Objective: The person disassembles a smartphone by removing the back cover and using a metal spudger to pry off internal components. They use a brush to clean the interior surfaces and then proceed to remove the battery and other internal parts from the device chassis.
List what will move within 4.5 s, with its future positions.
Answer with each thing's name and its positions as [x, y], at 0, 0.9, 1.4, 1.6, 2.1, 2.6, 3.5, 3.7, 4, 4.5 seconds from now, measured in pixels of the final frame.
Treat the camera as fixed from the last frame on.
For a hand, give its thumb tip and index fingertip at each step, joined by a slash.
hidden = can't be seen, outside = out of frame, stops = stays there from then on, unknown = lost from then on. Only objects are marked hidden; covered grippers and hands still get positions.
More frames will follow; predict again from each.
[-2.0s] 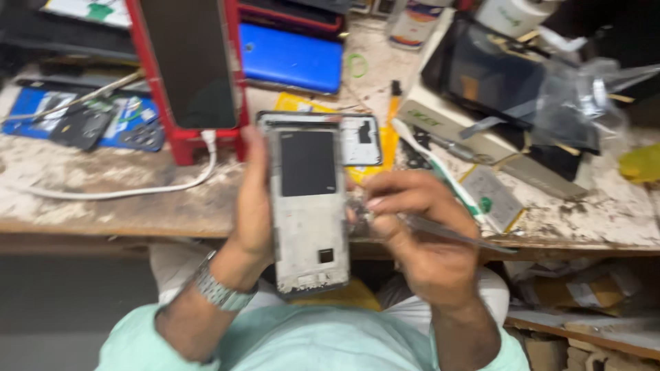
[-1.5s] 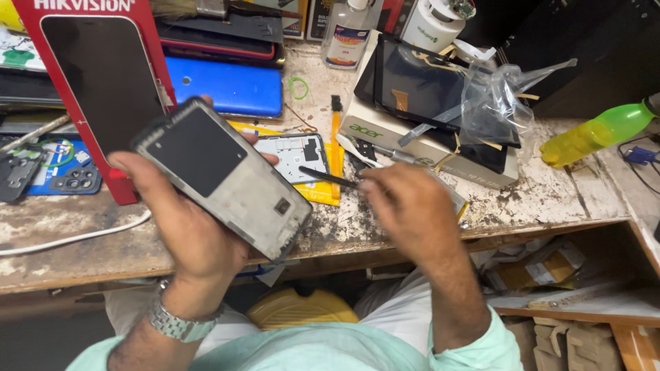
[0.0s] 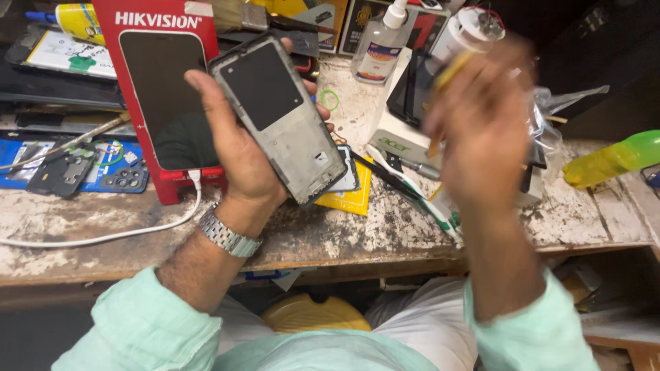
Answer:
grey smartphone chassis with black patch: [278, 120] [283, 131] [312, 154] [285, 137] [304, 138] [296, 140] [284, 119] [286, 113] [277, 119] [247, 187]
yellow cleaning brush: [441, 103] [423, 165] [351, 102] [378, 196] [355, 125] [346, 155] [369, 189] [354, 183] [404, 182] [599, 145]
left hand: [179, 75]/[287, 46] [183, 94]/[285, 66] [240, 113]/[303, 95] [200, 120]/[283, 86] [239, 115]/[274, 85] [246, 114]/[273, 81] [189, 85]/[294, 66] [189, 82]/[295, 65] [178, 86]/[283, 61] [251, 77]/[339, 77]
right hand: [451, 88]/[455, 70] [410, 162]/[411, 154] [341, 108]/[348, 91] [363, 187]/[363, 175] [346, 126]/[354, 113] [342, 158]/[348, 145] [353, 203]/[345, 188] [354, 207]/[344, 189] [380, 175]/[382, 161] [579, 151]/[586, 126]

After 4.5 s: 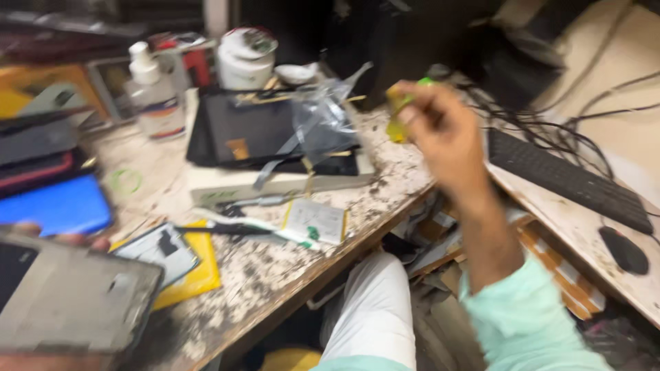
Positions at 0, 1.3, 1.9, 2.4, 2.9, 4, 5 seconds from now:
grey smartphone chassis with black patch: [62, 297] [131, 225] [131, 226] [69, 200] [59, 207] [70, 199] [66, 204]
yellow cleaning brush: [418, 105] [539, 75] [548, 104] [569, 84] hidden [182, 264] [95, 263]
green and yellow plastic bottle: [404, 120] [470, 88] outside [458, 102] [422, 128] stops
left hand: [3, 173]/[138, 130] outside/[122, 135] [1, 183]/[127, 132] [34, 152]/[160, 106] outside/[40, 139] outside/[53, 148] outside/[16, 115]
right hand: [405, 116]/[400, 93] [465, 80]/[486, 51] [618, 41]/[615, 51] [483, 83]/[494, 56] unknown

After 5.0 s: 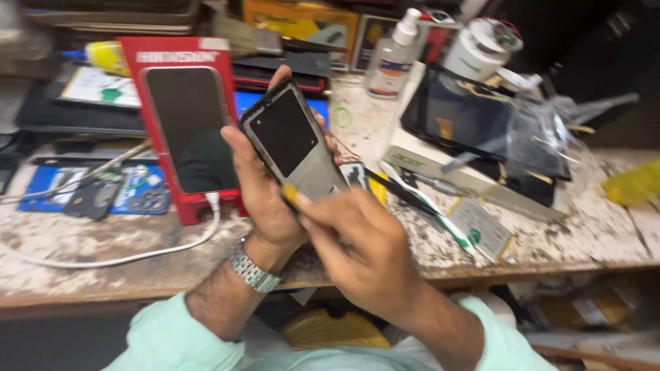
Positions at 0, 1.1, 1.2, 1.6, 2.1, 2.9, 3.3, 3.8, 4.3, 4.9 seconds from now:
grey smartphone chassis with black patch: [294, 150] [333, 149] [333, 162] [331, 158] [323, 176] [332, 168] [339, 163] [317, 170] [328, 173] [342, 181]
yellow cleaning brush: [299, 202] [325, 183] [331, 212] [341, 181] [390, 185] [323, 199] [327, 195] [340, 193] [328, 167] [370, 218]
left hand: [220, 132]/[289, 77] [283, 142]/[334, 97] [281, 140]/[334, 92] [286, 145]/[337, 102] [257, 122]/[328, 89] [276, 122]/[342, 89] [279, 122]/[339, 88] [255, 130]/[327, 109] [275, 126]/[346, 125] [302, 117]/[364, 131]
right hand: [303, 214]/[300, 193] [323, 195]/[325, 170] [324, 213]/[325, 189] [317, 179]/[321, 153] [372, 182]/[375, 163] [324, 213]/[317, 178] [331, 214]/[323, 182] [353, 219]/[343, 186] [360, 189]/[342, 163] [375, 222]/[351, 211]

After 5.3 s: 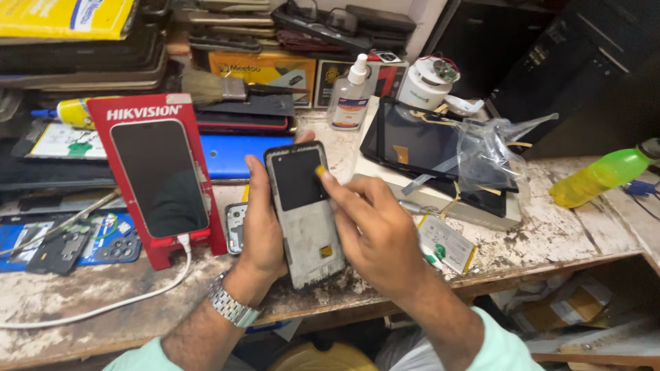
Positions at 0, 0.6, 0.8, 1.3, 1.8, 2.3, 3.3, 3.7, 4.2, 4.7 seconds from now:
grey smartphone chassis with black patch: [305, 212] [305, 213] [306, 212] [308, 213] [304, 213] [306, 216] [305, 217] [303, 215] [308, 209] [292, 205]
yellow cleaning brush: [326, 179] [319, 147] [346, 133] [341, 152] [328, 164] [333, 172] [324, 155] [328, 170] [334, 190] [323, 195]
left hand: [249, 159]/[311, 143] [258, 161]/[315, 146] [257, 160]/[314, 141] [256, 163]/[312, 140] [260, 164]/[308, 141] [261, 166]/[304, 147] [262, 174]/[293, 157] [264, 168]/[304, 149] [263, 164]/[303, 147] [249, 171]/[279, 146]
right hand: [335, 207]/[323, 175] [332, 171]/[321, 138] [350, 158]/[341, 125] [340, 176]/[335, 145] [335, 201]/[328, 169] [333, 213]/[324, 179] [333, 205]/[323, 170] [334, 209]/[325, 173] [343, 235]/[332, 200] [337, 233]/[319, 197]

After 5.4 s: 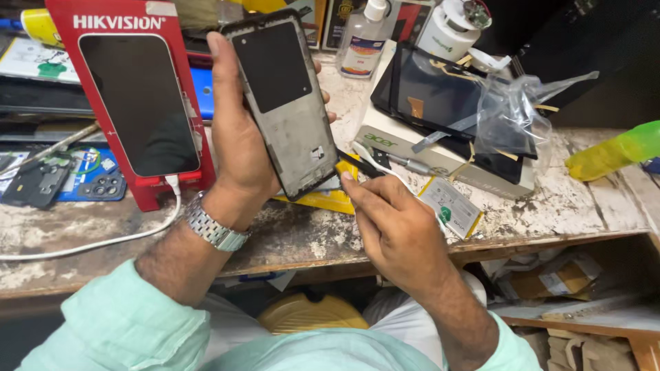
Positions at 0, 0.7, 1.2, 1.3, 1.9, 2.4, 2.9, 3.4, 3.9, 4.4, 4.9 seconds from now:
grey smartphone chassis with black patch: [283, 105] [280, 93] [273, 97] [271, 97] [269, 97] [271, 101] [268, 101] [264, 95] [268, 103] [272, 108] [283, 114]
yellow cleaning brush: [351, 177] [307, 199] [378, 176] [375, 174] [381, 169] [345, 174] [308, 189] [297, 200] [359, 193] [331, 215] [281, 190]
left hand: [201, 36]/[302, 64] [182, 39]/[291, 52] [176, 44]/[288, 58] [175, 45]/[288, 57] [179, 49]/[279, 63] [180, 48]/[285, 67] [182, 63]/[274, 66] [176, 62]/[269, 58] [171, 56]/[281, 53] [183, 62]/[285, 54] [208, 63]/[299, 79]
right hand: [357, 208]/[344, 178] [334, 226]/[320, 199] [389, 193]/[392, 165] [383, 194]/[388, 165] [387, 184]/[385, 158] [361, 206]/[353, 177] [336, 222]/[325, 189] [324, 225]/[317, 200] [375, 209]/[383, 179] [342, 222]/[343, 192] [306, 211]/[295, 183]

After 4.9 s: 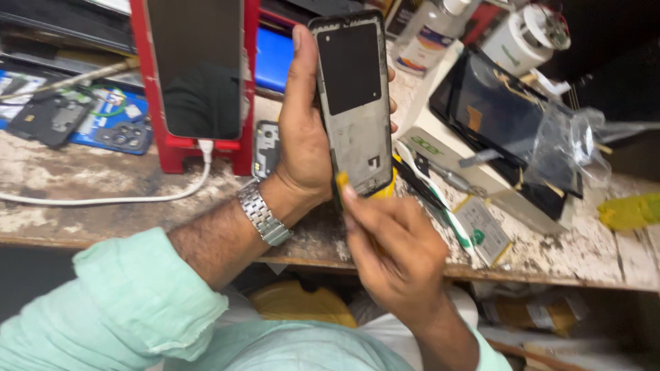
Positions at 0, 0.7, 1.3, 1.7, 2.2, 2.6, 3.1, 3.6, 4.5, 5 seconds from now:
grey smartphone chassis with black patch: [354, 106] [319, 77] [316, 84] [332, 92] [366, 157] [370, 154] [370, 156] [373, 159] [374, 166] [375, 179]
yellow cleaning brush: [346, 194] [412, 208] [414, 239] [414, 239] [414, 239] hidden hidden hidden hidden hidden
dark metal spudger: [421, 189] [421, 189] [447, 179] [544, 186] [358, 317] [315, 309] [337, 298] [344, 302] [383, 280] [453, 246]
left hand: [288, 33]/[380, 71] [225, 6]/[331, 33] [218, 14]/[341, 28] [241, 10]/[361, 30] [354, 55]/[422, 87] [365, 63]/[427, 95] [366, 68]/[427, 94] [371, 74]/[430, 101] [366, 73]/[433, 103] [372, 72]/[442, 110]
right hand: [349, 214]/[349, 184] [413, 204]/[414, 193] [434, 176]/[439, 162] [541, 179]/[530, 175] [372, 248]/[387, 236] [342, 253]/[350, 247] [343, 257]/[350, 251] [341, 245]/[352, 240] [351, 237]/[362, 231] [372, 217]/[382, 211]

